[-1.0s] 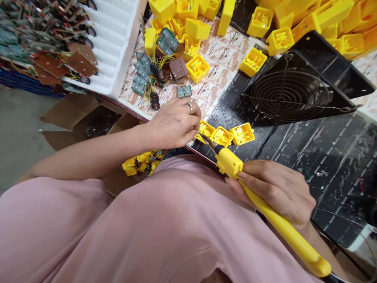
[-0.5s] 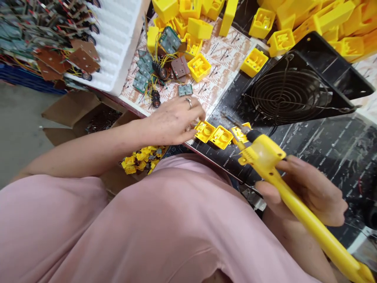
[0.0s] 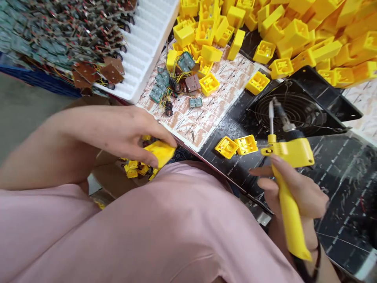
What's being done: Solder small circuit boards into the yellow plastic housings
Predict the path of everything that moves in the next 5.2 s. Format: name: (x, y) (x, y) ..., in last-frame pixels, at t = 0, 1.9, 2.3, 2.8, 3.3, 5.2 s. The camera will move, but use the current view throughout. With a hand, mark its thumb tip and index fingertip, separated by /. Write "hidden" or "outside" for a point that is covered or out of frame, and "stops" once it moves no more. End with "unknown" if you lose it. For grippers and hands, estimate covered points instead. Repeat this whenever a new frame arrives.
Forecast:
yellow soldering gun: hidden (281, 187) (257, 183) (265, 186) (271, 177) hidden
yellow plastic housing: (227, 147) (227, 147) (220, 142) stops

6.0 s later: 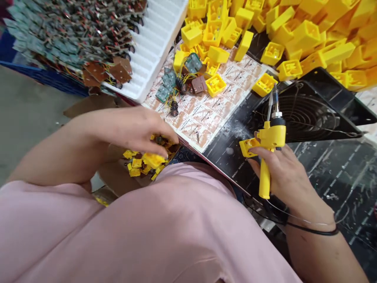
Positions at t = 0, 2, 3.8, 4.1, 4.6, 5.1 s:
yellow soldering gun: (269, 145) (289, 187) (284, 185) (264, 187) (277, 191) (299, 183)
yellow plastic housing: (250, 147) (226, 143) stops
left hand: (188, 151)/(194, 136) (219, 133)/(216, 135) (220, 135)/(214, 138) (218, 138)/(211, 141) (218, 139)/(211, 140) (221, 145)/(234, 137)
right hand: (250, 157)/(247, 151) (271, 186)/(304, 179) (268, 188)/(299, 176) (254, 188)/(268, 194) (263, 195)/(269, 199) (288, 185)/(327, 179)

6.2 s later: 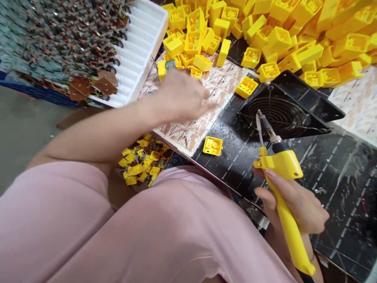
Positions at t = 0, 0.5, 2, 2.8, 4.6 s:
yellow soldering gun: (278, 177) (240, 144) (232, 135) (290, 187) (245, 193)
left hand: (209, 103)/(195, 102) (190, 81)/(193, 83) unknown
right hand: (253, 180)/(264, 168) (219, 156)/(222, 148) (210, 151)/(214, 135) (278, 200)/(326, 178) (239, 196)/(245, 204)

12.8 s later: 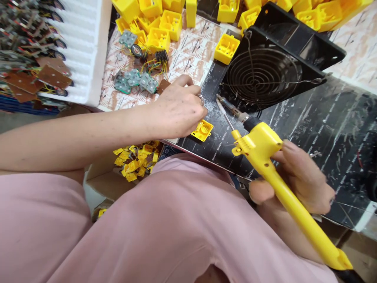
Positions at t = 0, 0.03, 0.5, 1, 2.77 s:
yellow soldering gun: (262, 156) (262, 157) (243, 132) (222, 121) (237, 164)
brown circuit board with wires: hidden hidden (188, 120) (189, 132) hidden
left hand: (200, 118)/(192, 125) (200, 119)/(192, 125) (185, 107)/(187, 106) (183, 128)/(189, 122) (189, 121)/(188, 125)
right hand: (245, 180)/(267, 141) (245, 180)/(267, 141) (219, 146)/(216, 134) (199, 142)/(201, 127) (230, 167)/(235, 162)

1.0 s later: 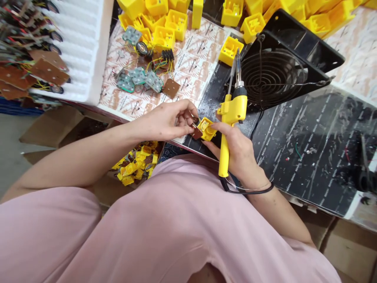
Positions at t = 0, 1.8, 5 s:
yellow soldering gun: (230, 119) (249, 161) hidden
left hand: (190, 127)/(196, 121) (196, 120)/(193, 124) (195, 120)/(218, 121)
right hand: (206, 141)/(209, 126) (240, 165)/(249, 158) unknown

